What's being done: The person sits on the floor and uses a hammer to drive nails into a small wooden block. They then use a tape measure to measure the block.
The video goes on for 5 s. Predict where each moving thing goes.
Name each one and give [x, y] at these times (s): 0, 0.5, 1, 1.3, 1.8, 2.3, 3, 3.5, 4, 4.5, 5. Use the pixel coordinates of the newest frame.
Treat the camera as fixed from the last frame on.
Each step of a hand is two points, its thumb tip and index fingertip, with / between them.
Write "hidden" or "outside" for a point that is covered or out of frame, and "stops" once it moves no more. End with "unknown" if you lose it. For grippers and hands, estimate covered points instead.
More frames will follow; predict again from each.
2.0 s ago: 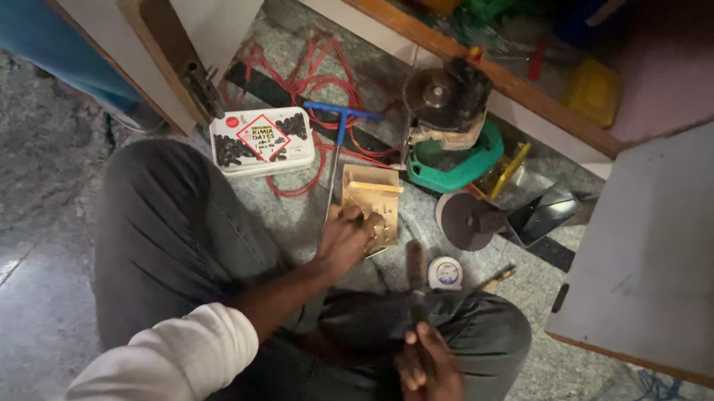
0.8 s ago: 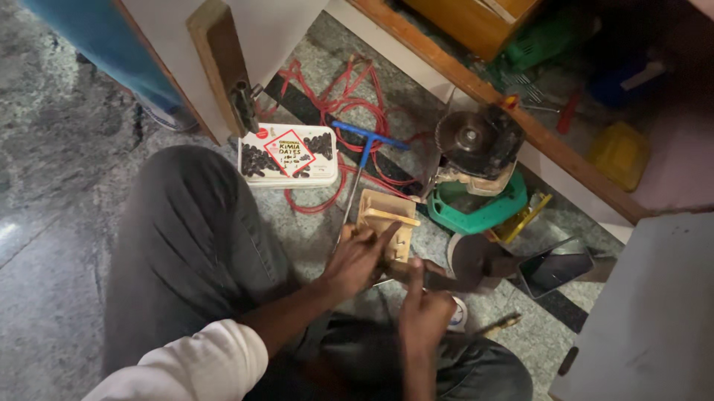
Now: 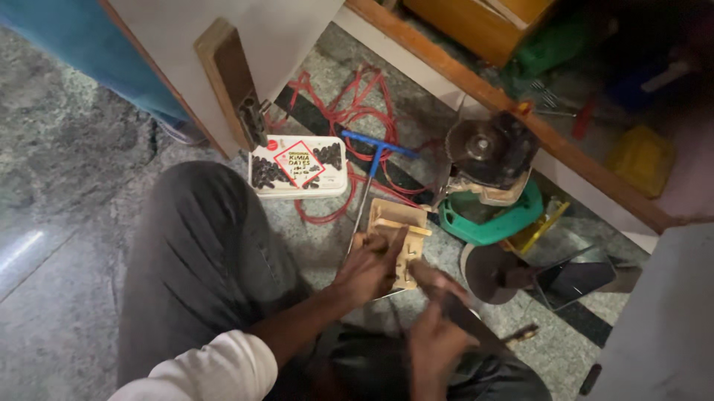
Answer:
metal file with wooden handle: [460, 312] [460, 315] [447, 302] [510, 317] [434, 306] [444, 273] [440, 282] stops
blue and white tape measure: [461, 328] [461, 328] [461, 328] [461, 328] [461, 328] [461, 328] [463, 321] [464, 313] [469, 303] [406, 301] [466, 293]
left hand: [391, 275]/[400, 227] [391, 277]/[401, 229] [383, 276]/[394, 228] [381, 283]/[407, 238] [388, 229]/[412, 206] [372, 226]/[367, 223] [393, 151]/[395, 136] [397, 183]/[402, 170] [426, 257]/[421, 254] [408, 293]/[411, 281] [380, 239]/[370, 229]
right hand: [434, 282]/[434, 281] [437, 281]/[430, 273] [426, 285]/[418, 284] [487, 304]/[477, 298] [426, 295]/[439, 295] [426, 278]/[437, 281] [466, 318]/[478, 319] [446, 309]/[479, 295] [442, 317]/[492, 283] [383, 305]/[406, 268] [444, 290]/[455, 263]

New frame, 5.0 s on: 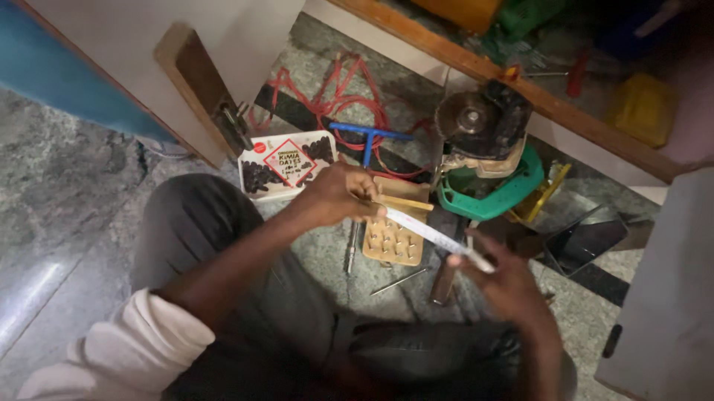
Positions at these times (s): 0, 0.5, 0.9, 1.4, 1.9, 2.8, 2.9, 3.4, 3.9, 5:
blue and white tape measure: [480, 261] [460, 233] [462, 229] [461, 227] [465, 229] [399, 247] [383, 227] [351, 202] stops
left hand: [386, 218]/[374, 210] [367, 202]/[369, 204] [371, 201]/[377, 199] [373, 202]/[378, 200] [375, 202]/[379, 199] [409, 207]/[418, 220] [393, 184]/[402, 194] [358, 159]/[370, 165] [367, 164]/[376, 169] [365, 162]/[369, 169]
right hand: [457, 261]/[466, 232] [445, 228]/[450, 227] [449, 223]/[456, 222] [445, 221]/[452, 219] [449, 223]/[455, 220] [447, 260]/[445, 253] [490, 273]/[495, 271] [579, 243]/[617, 264] [570, 227]/[602, 250] [598, 257]/[594, 263]

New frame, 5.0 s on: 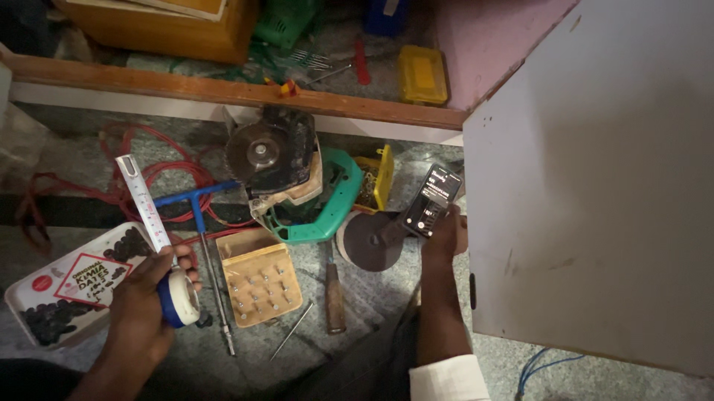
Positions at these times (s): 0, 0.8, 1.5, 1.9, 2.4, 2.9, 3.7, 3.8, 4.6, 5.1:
blue and white tape measure: [178, 299] [183, 295] [182, 295] [183, 300] [184, 299] [184, 300] [186, 300] [186, 300] [194, 324] [190, 341]
brown and gold pen: [415, 278] [415, 278] [415, 278] hidden hidden hidden hidden hidden [430, 285] [377, 289]
left hand: [167, 252]/[183, 252] [158, 252]/[173, 255] [159, 251]/[174, 255] [160, 255]/[178, 259] [162, 253]/[179, 260] [160, 253]/[180, 260] [163, 253]/[181, 260] [164, 253]/[182, 261] [211, 287]/[216, 284] [209, 305]/[213, 316]
right hand: [452, 205]/[453, 211] [425, 218]/[429, 217] [430, 212]/[445, 205] [423, 186]/[458, 175] [423, 189]/[466, 190] [417, 190]/[472, 183] [417, 192]/[452, 203] [418, 193]/[452, 204] [423, 272]/[433, 257] [388, 266]/[392, 263]

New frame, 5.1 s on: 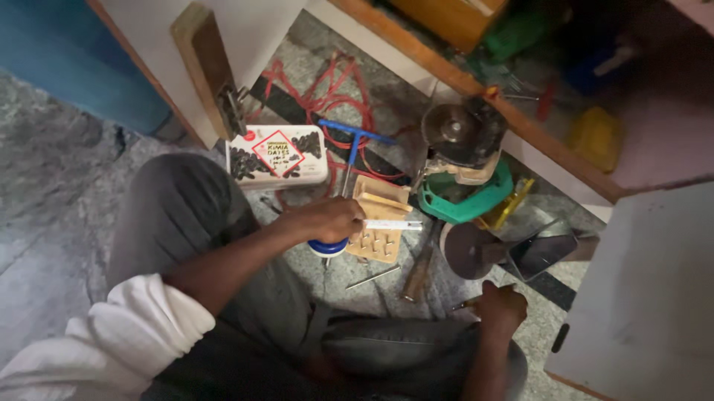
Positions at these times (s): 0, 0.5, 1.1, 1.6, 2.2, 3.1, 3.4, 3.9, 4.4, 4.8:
blue and white tape measure: [328, 242] [332, 256] [330, 240] [323, 229] stops
brown and gold pen: [482, 297] [436, 267] [467, 266] [461, 260] [452, 250] [483, 267] [469, 257] [465, 253] [450, 249] [442, 245]
left hand: [358, 226]/[350, 235] [364, 252]/[359, 250] [359, 234]/[359, 223] [344, 209]/[345, 204] [346, 210]/[346, 209] [340, 203]/[339, 207] [340, 205]/[341, 208] [340, 205]/[340, 210] [340, 198]/[340, 198] [339, 201]/[340, 204]
right hand: [483, 288]/[487, 288] [416, 267]/[417, 269] [449, 249]/[449, 248] [442, 245]/[448, 243] [436, 241]/[439, 243] [487, 246]/[468, 239] [489, 241]/[455, 242] [461, 234]/[450, 239] [435, 234]/[433, 233] [423, 235]/[425, 230]

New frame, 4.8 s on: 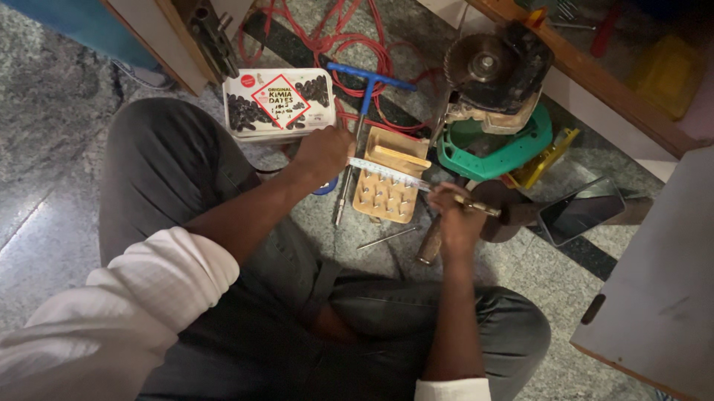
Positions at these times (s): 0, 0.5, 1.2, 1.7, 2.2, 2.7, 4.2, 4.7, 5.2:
right hand: [440, 190]/[443, 184] [452, 186]/[450, 184] [448, 187]/[445, 184] [449, 188]/[446, 184] [444, 188]/[443, 183] [440, 187]/[441, 181] [449, 186]/[447, 186] [446, 189]/[441, 190] [424, 188]/[425, 182]

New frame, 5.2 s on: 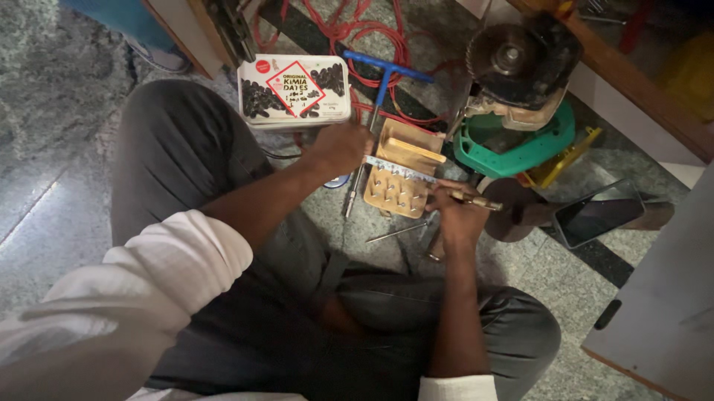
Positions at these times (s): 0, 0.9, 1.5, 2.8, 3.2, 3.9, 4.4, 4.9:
brown and gold pen: [463, 197] [454, 197] [457, 198] [447, 196] [441, 195] [466, 199] [461, 204] [441, 202]
right hand: [437, 187]/[439, 181] [432, 191]/[434, 183] [431, 189]/[432, 184] [423, 185]/[425, 179] [415, 188]/[421, 186] [440, 190]/[442, 187] [440, 196]/[440, 194] [418, 195]/[419, 192]

